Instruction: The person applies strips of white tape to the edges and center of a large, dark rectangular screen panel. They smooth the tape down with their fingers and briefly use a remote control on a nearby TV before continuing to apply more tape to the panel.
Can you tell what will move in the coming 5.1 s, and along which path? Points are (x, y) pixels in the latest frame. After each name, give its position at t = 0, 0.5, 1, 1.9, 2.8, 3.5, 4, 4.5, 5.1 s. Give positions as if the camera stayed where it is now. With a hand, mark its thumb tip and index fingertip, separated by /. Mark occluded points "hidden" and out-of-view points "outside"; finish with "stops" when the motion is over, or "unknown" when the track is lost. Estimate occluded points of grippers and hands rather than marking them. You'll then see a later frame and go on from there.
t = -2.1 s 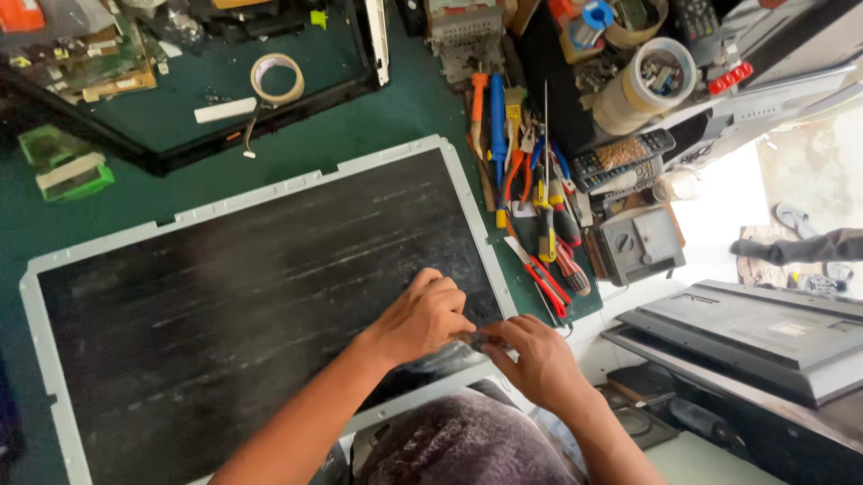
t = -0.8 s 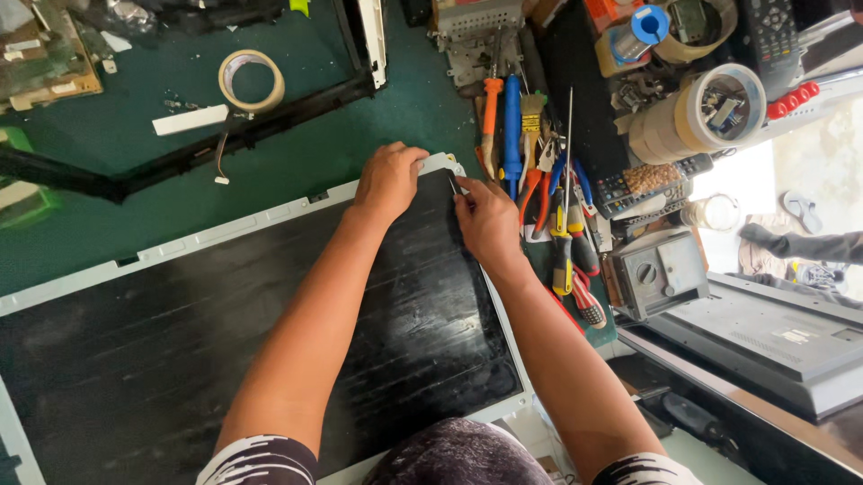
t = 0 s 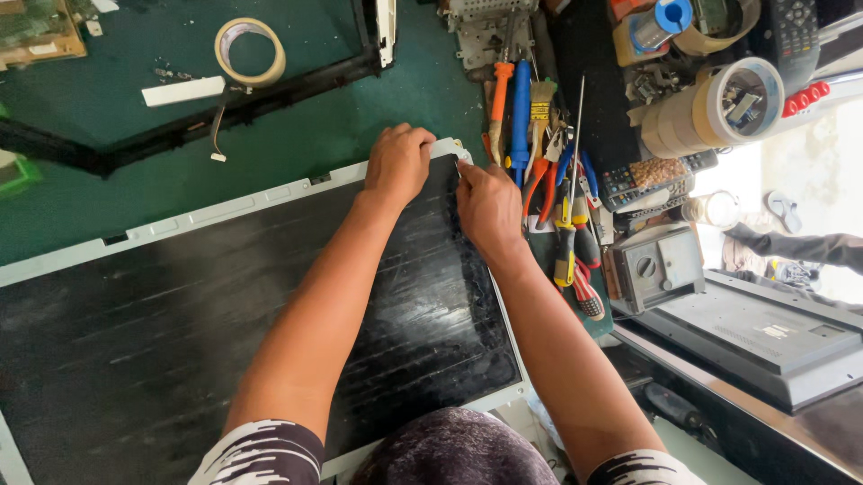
small metal cutter blade: (458, 168) (459, 170) (464, 185) (477, 222) (494, 274) (512, 332) (527, 384) (531, 388) (449, 207)
left hand: (429, 149)/(432, 143) (427, 146)/(432, 141) (427, 146)/(433, 142) (429, 142)/(432, 136) (433, 147)/(430, 132) (433, 145)/(427, 126) unknown
right hand: (460, 181)/(458, 166) (465, 183)/(461, 166) (469, 199)/(466, 182) (484, 233)/(478, 216) (497, 283)/(495, 276) (516, 343)/(512, 336) (532, 398)/(527, 393) (533, 402)/(531, 381) (452, 225)/(453, 208)

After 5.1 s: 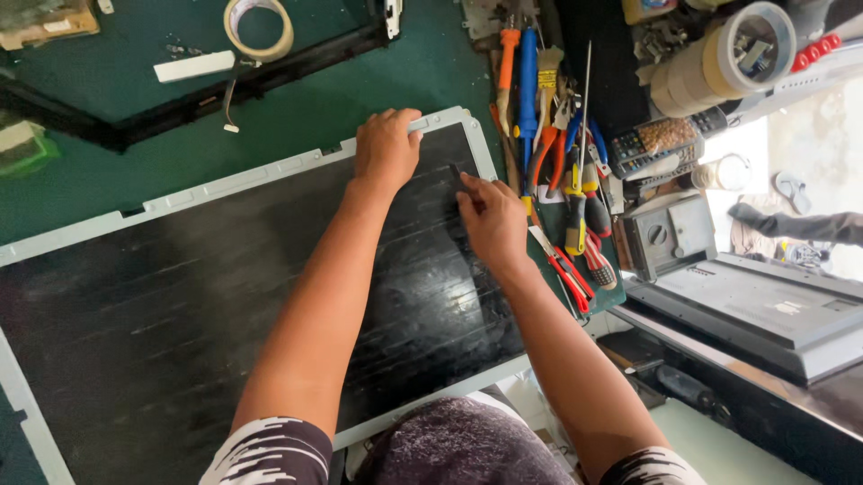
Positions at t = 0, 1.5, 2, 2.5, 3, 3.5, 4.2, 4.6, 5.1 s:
small metal cutter blade: (458, 176) (460, 176) (500, 279) (522, 357) (522, 335) (426, 163) (424, 150) (433, 177) (464, 255)
left hand: (417, 135)/(416, 116) (417, 131)/(420, 115) (416, 127)/(418, 112) (417, 144)/(396, 123) (390, 118)/(391, 103) (399, 136)/(400, 121) (401, 137)/(403, 124) (401, 138)/(402, 124) (406, 136)/(403, 114)
right hand: (462, 195)/(462, 178) (471, 190)/(461, 178) (503, 290)/(499, 287) (527, 368)/(519, 360) (525, 356)/(522, 334) (433, 183)/(431, 164) (428, 165)/(424, 150) (441, 193)/(435, 182) (470, 268)/(466, 267)

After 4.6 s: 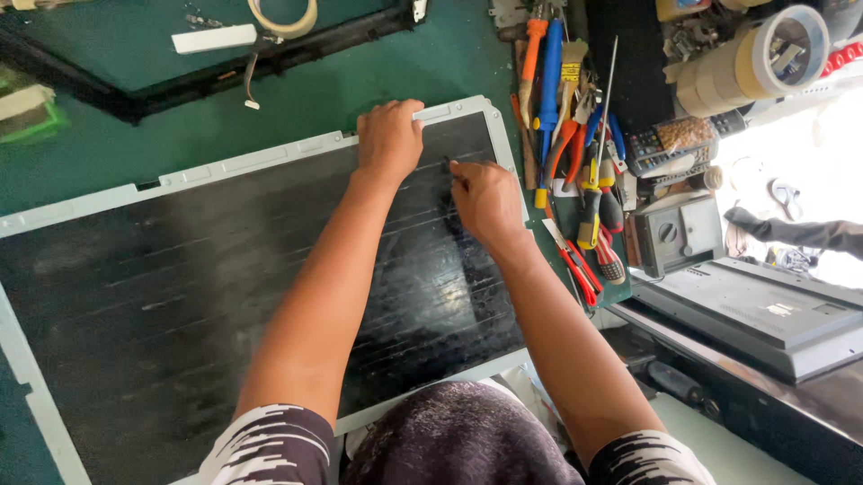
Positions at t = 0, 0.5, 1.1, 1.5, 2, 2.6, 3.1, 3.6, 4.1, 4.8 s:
small metal cutter blade: (449, 166) (479, 246) (488, 314) (502, 351) (503, 364) (468, 281) (411, 146) (413, 140) (419, 164) (456, 290)
left hand: (418, 124)/(420, 109) (424, 122)/(422, 99) (439, 286)/(435, 257) (436, 295)/(431, 267) (436, 297)/(432, 268) (410, 256)/(401, 224) (401, 198)/(384, 130) (398, 189)/(388, 132) (388, 176)/(391, 140) (391, 167)/(395, 128)
right hand: (456, 182)/(451, 170) (484, 259)/(479, 258) (493, 329)/(489, 322) (508, 367)/(501, 354) (512, 378)/(505, 364) (470, 300)/(472, 280) (415, 164)/(418, 149) (417, 156)/(418, 144) (428, 180)/(422, 170) (461, 302)/(457, 303)

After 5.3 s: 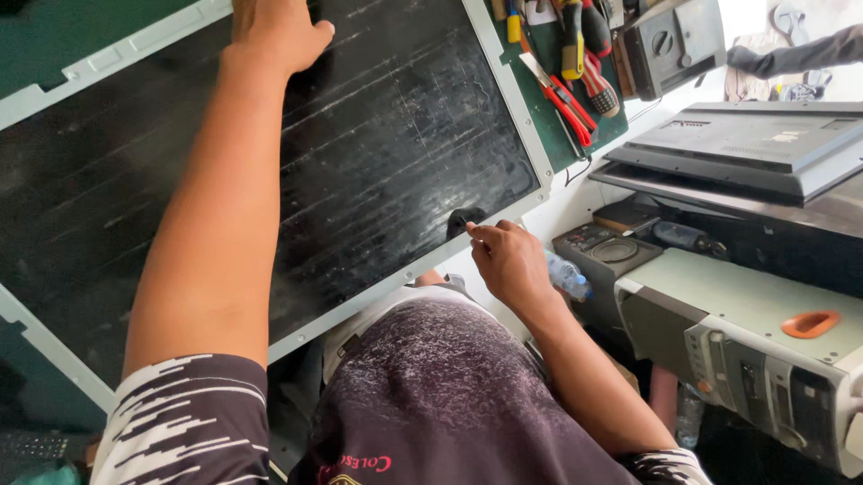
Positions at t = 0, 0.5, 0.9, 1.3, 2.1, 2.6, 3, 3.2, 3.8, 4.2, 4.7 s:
small metal cutter blade: (468, 228) (468, 240) (496, 228) (463, 194) (312, 10) (314, 6) (321, 9) (348, 62) (424, 218) (435, 262) (469, 268)
right hand: (477, 239)/(468, 230) (487, 257)/(470, 244) (503, 247)/(504, 220) (467, 214)/(466, 189) (321, 32)/(321, 10) (322, 33)/(322, 13) (333, 29)/(327, 22) (357, 81)/(354, 75) (428, 229)/(429, 241) (448, 279)/(439, 266) (474, 289)/(474, 264)

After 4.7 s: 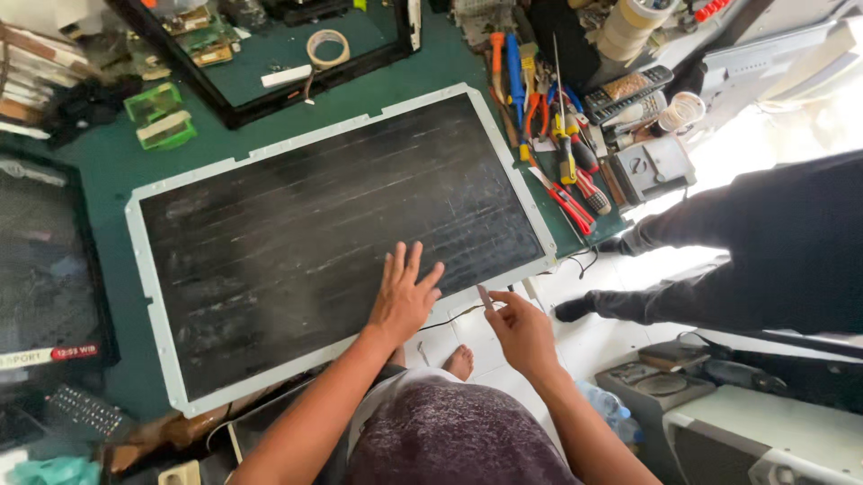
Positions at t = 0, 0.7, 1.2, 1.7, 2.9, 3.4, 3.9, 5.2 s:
small metal cutter blade: (484, 298) (481, 323) (450, 257) (375, 160) (384, 161) (410, 231) (435, 300) (370, 202)
left hand: (436, 286)/(438, 266) (472, 301)/(453, 278) (354, 214)/(349, 216) (345, 148)/(346, 138) (346, 146)/(350, 140) (346, 138)/(346, 131) (347, 138)/(348, 121) (324, 200)/(326, 189)
right hand: (488, 315)/(489, 298) (478, 334)/(480, 314) (453, 272)/(458, 254) (380, 165)/(380, 152) (393, 169)/(389, 166) (419, 242)/(413, 237) (446, 312)/(437, 303) (375, 216)/(376, 202)

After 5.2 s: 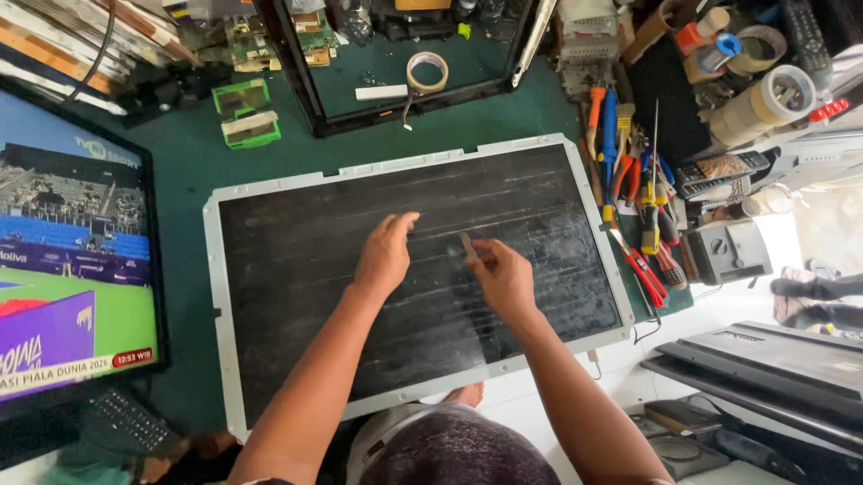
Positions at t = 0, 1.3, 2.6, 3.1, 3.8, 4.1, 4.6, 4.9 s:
small metal cutter blade: (468, 247) (438, 181) (467, 374) (437, 249) (408, 185) (409, 186) (411, 183) (417, 235)
left hand: (415, 233)/(418, 221) (405, 179)/(407, 172) (402, 168)/(398, 165) (365, 174)/(369, 159) (370, 182)/(377, 172) stops
right hand: (471, 262)/(474, 248) (444, 191)/(440, 186) (480, 392)/(468, 377) (439, 268)/(443, 253) (411, 199)/(414, 188) (414, 198)/(415, 186) (415, 194)/(412, 190) (420, 244)/(418, 241)

